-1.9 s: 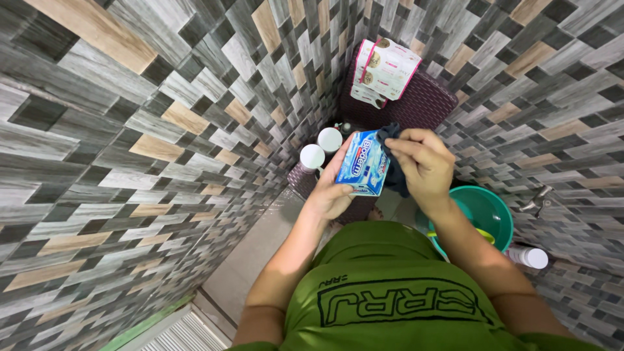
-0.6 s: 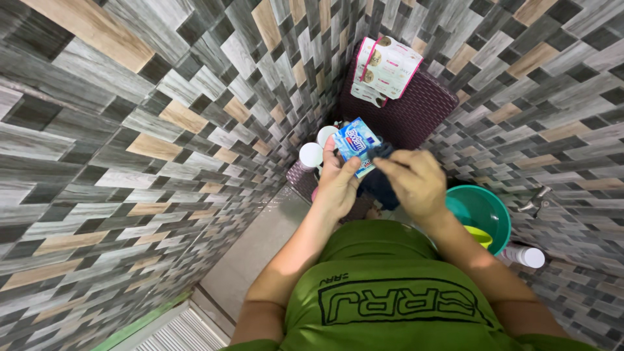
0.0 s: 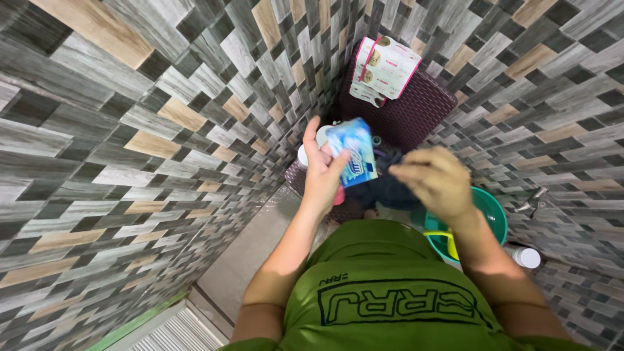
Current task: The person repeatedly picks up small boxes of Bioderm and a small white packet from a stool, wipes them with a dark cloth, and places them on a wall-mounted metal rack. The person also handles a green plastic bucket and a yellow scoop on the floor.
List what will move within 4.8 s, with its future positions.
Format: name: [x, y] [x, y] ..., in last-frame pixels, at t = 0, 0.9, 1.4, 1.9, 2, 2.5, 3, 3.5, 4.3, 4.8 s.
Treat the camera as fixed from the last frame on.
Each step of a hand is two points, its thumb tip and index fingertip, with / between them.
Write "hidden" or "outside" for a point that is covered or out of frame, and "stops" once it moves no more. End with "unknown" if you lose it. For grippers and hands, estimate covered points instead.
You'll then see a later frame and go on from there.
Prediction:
blue Bioderm soap box: [352, 152] [338, 161] [326, 190] [325, 201] [325, 199] [336, 191] [404, 199] [576, 299] outside hidden
dark navy cloth: [388, 185] [371, 174] [361, 189] [350, 200] [351, 202] [362, 202] [362, 202] [362, 202] hidden hidden
left hand: [349, 153]/[318, 119] [339, 174]/[318, 148] [328, 196]/[314, 181] [320, 199]/[310, 192] [320, 196]/[310, 188] [330, 185]/[323, 175] [402, 188]/[399, 179] [543, 294]/[568, 264] outside unknown
right hand: [400, 177]/[395, 168] [384, 165]/[387, 150] [372, 178]/[383, 171] [357, 190]/[359, 183] [356, 193]/[358, 185] [365, 194]/[363, 186] [397, 233]/[429, 200] [550, 331]/[605, 327] unknown

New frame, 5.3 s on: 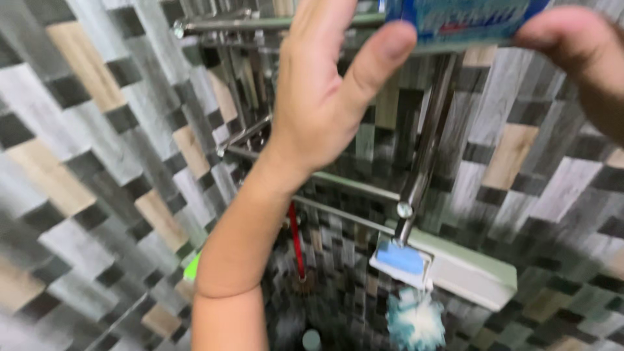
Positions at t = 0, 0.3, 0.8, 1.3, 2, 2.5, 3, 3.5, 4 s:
blue Bioderm soap box: [466, 20] outside outside outside outside outside outside hidden hidden
left hand: [398, 47]/outside outside outside outside outside outside [317, 74]/[380, 46] outside/[380, 292] outside
right hand: [529, 51]/[523, 29] outside outside outside outside outside [515, 156]/[528, 114] [501, 249]/[492, 235] outside

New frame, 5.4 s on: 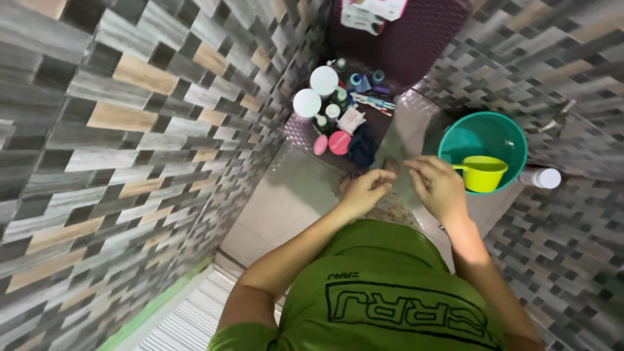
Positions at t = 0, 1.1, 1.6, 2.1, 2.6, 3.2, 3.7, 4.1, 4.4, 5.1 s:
dark navy cloth: [362, 149] [362, 149] [362, 149] [362, 149] [362, 149] [362, 149] [365, 143] [379, 133] [399, 115] [403, 91]
white and pink soap packet: [351, 120] [351, 120] [351, 120] [350, 122] [357, 117] [353, 158] [344, 157] [350, 147] [357, 124] [376, 96]
left hand: [390, 187]/[392, 178] [359, 149]/[357, 147] [354, 150]/[352, 148] [349, 146]/[348, 144] [351, 155]/[349, 153] [350, 156]/[347, 152] [344, 157]/[325, 141] [349, 151]/[334, 129] [357, 136]/[344, 104] [372, 124]/[362, 68]
right hand: [412, 171]/[408, 162] [364, 115]/[363, 106] [346, 111]/[356, 93] [344, 120]/[352, 106] [349, 110]/[357, 102] [360, 126]/[359, 129] [363, 134]/[363, 131] [391, 143]/[392, 136] [408, 124]/[419, 125] [391, 118]/[388, 107]

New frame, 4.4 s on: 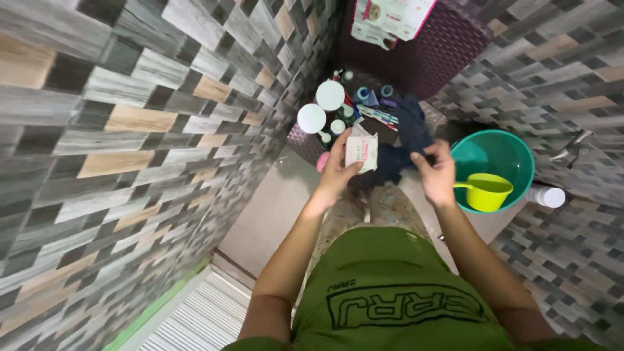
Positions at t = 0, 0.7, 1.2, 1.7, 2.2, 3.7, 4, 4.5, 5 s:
dark navy cloth: [405, 141] [417, 145] [425, 168] [427, 172] [420, 170] [414, 189] [409, 191] [417, 177] [387, 160]
white and pink soap packet: [362, 151] [385, 141] [396, 144] [397, 148] [389, 154] [382, 155] [381, 159] [382, 160] [350, 151]
left hand: [361, 166]/[349, 131] [378, 168]/[371, 112] [383, 172]/[375, 109] [381, 178]/[389, 118] [376, 182]/[385, 127] [369, 180]/[362, 118] [375, 164]/[376, 121] [373, 164]/[377, 122] [343, 166]/[332, 125]
right hand: [414, 154]/[425, 156] [398, 164]/[396, 155] [419, 155]/[418, 150] [397, 178]/[391, 175] [387, 177]/[383, 173] [419, 158]/[422, 154] [399, 185]/[398, 182] [394, 179]/[394, 175] [395, 151]/[395, 143]

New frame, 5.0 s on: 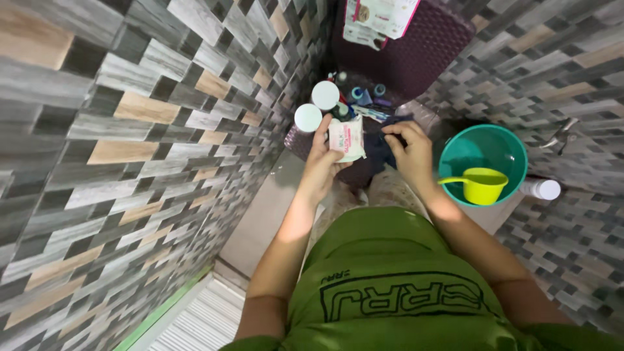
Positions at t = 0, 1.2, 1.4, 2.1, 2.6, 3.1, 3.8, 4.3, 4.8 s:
dark navy cloth: [381, 146] [366, 171] [370, 177] stops
white and pink soap packet: [346, 139] [344, 146] [350, 145] [453, 160] outside outside hidden hidden hidden
left hand: [340, 155]/[328, 117] [336, 164]/[329, 135] [343, 160]/[340, 127] [430, 175]/[439, 130] [613, 283]/outside outside unknown
right hand: [388, 138]/[388, 130] [371, 163]/[366, 153] [379, 158]/[374, 150] [466, 190]/[483, 169] outside outside unknown

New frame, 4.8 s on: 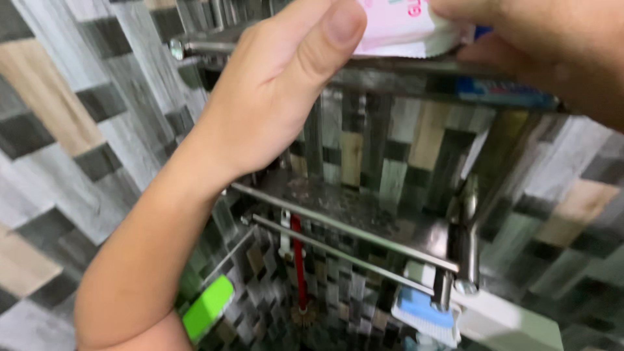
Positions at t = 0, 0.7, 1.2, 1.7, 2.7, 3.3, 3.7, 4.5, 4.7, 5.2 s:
white and pink soap packet: [405, 24] [411, 27] [407, 55] [410, 70] [427, 67] hidden hidden hidden hidden hidden
left hand: [334, 34]/[372, 11] outside/[379, 68] outside/[360, 91] outside/[376, 90] [387, 166]/[373, 68] outside outside unknown
right hand: [445, 26]/outside [470, 81]/[463, 48] [470, 66]/[478, 67] [472, 74]/[454, 75] [510, 166]/[479, 111] outside outside outside outside outside

